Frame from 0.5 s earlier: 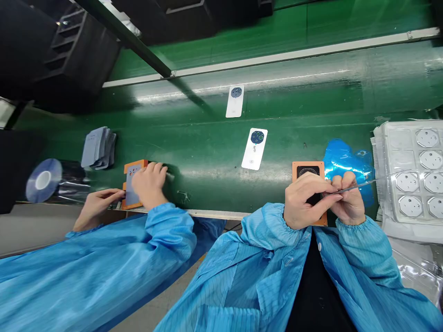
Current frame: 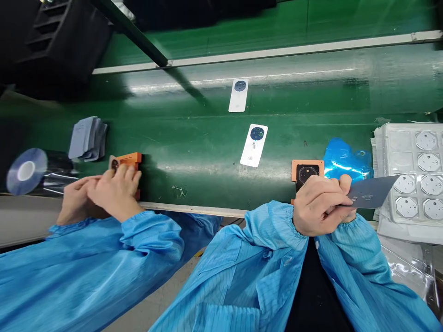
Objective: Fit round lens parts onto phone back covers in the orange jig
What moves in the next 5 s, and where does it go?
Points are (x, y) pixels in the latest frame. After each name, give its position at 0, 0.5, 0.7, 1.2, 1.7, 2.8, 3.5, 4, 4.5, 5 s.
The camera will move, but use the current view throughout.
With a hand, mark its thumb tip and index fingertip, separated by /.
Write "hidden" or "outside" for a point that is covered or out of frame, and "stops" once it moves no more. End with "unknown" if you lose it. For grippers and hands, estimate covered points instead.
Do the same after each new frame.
white phone back cover: (363, 194) (368, 185) (346, 156) (379, 82) stops
white phone back cover: (254, 145) (254, 145) (254, 145) (255, 146) (255, 147) (274, 151) (303, 166) (305, 163) (300, 158) (315, 170)
round white lens part: hidden hidden hidden hidden (414, 187) (307, 174) (317, 176) stops
left hand: (359, 206)/(350, 205) (342, 189)/(334, 190) (317, 162)/(306, 167) (260, 152)/(247, 136) (257, 158)/(245, 141) (274, 151)/(273, 141) (299, 170)/(312, 160) (299, 171)/(309, 164) (292, 163)/(299, 151) (314, 180)/(316, 162)
right hand: (342, 197)/(338, 195) (330, 189)/(339, 187) (316, 171)/(321, 165) (322, 130)/(328, 131) (395, 187)/(405, 179) (310, 185)/(306, 182) (321, 164)/(316, 163) (317, 167)/(314, 157) (308, 175)/(306, 166) (323, 167)/(316, 162)

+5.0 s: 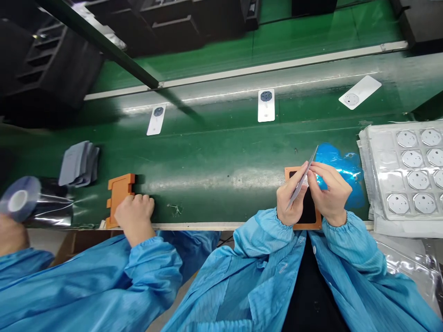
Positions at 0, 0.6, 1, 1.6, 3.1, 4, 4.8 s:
white phone back cover: (303, 177) (304, 177) (304, 174) (310, 180) (303, 192) (303, 197) (303, 197)
left hand: (304, 187)/(305, 169) (303, 187)/(305, 169) (302, 186)/(307, 168) (311, 192)/(312, 167) (298, 203)/(309, 185) (294, 200)/(300, 188) (292, 206)/(302, 190)
right hand: (311, 173)/(305, 169) (312, 172)/(306, 171) (313, 172)/(307, 171) (315, 171)/(309, 173) (343, 184)/(336, 175) (313, 198)/(303, 183) (317, 202)/(301, 192)

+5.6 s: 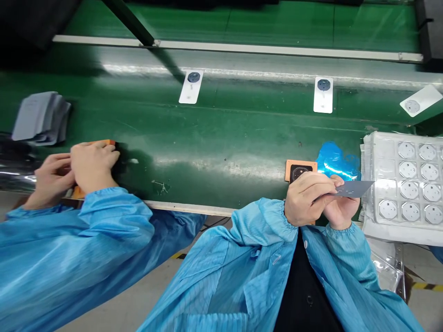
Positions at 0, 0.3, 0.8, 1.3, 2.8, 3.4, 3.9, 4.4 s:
white phone back cover: (346, 189) (351, 185) (319, 87) (329, 92) stops
white phone back cover: (323, 95) (323, 95) (323, 95) (332, 97) (271, 161) (268, 152) (283, 153) (297, 160)
round white lens part: hidden hidden (287, 99) hidden (313, 101) stops
round white lens part: hidden hidden hidden hidden (324, 178) (300, 176) stops
left hand: (341, 196)/(339, 195) (335, 191)/(335, 191) (283, 93)/(273, 86) (339, 111)/(331, 86) (252, 142)/(262, 143) (258, 147)/(260, 139) (277, 151)/(277, 142) (293, 162)/(295, 152)
right hand: (344, 187)/(343, 183) (346, 185)/(347, 186) (345, 192)/(342, 190) (351, 208)/(344, 207) (333, 184)/(327, 179) (299, 185)/(293, 181) (309, 184)/(306, 182) (304, 176)/(306, 163)

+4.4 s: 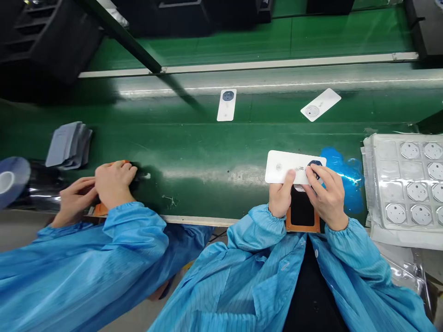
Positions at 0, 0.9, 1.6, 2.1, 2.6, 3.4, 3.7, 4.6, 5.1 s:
white phone back cover: (296, 169) (303, 173) (314, 174) (315, 179) (316, 184) (307, 198) stops
left hand: (292, 171)/(294, 160) (304, 177)/(308, 172) (313, 183)/(315, 165) unknown
right hand: (304, 184)/(305, 171) (317, 175)/(314, 169) (317, 174)/(315, 169) unknown

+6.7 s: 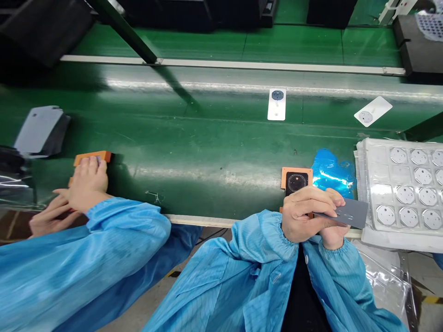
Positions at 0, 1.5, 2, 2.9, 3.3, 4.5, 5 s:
white phone back cover: (341, 213) (361, 105) stops
white phone back cover: (277, 104) hidden (310, 84) (244, 155) (254, 154) hidden hidden
round white lens part: hidden (388, 157) (399, 155) (297, 184) (294, 183) hidden (293, 183)
right hand: (340, 201)/(322, 205) (386, 163)/(390, 155) (398, 157)/(397, 149) (296, 191)/(290, 185) (292, 191)/(288, 182) unknown

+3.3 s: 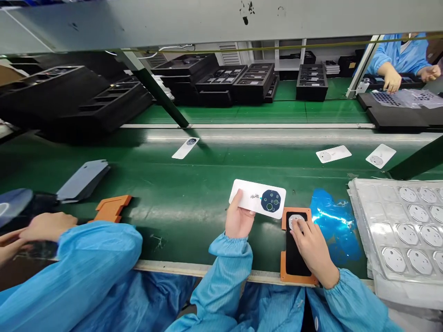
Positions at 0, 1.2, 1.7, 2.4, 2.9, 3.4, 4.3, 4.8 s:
white phone back cover: (258, 198) hidden hidden (263, 206) (293, 201) (305, 200) (281, 190) (310, 246)

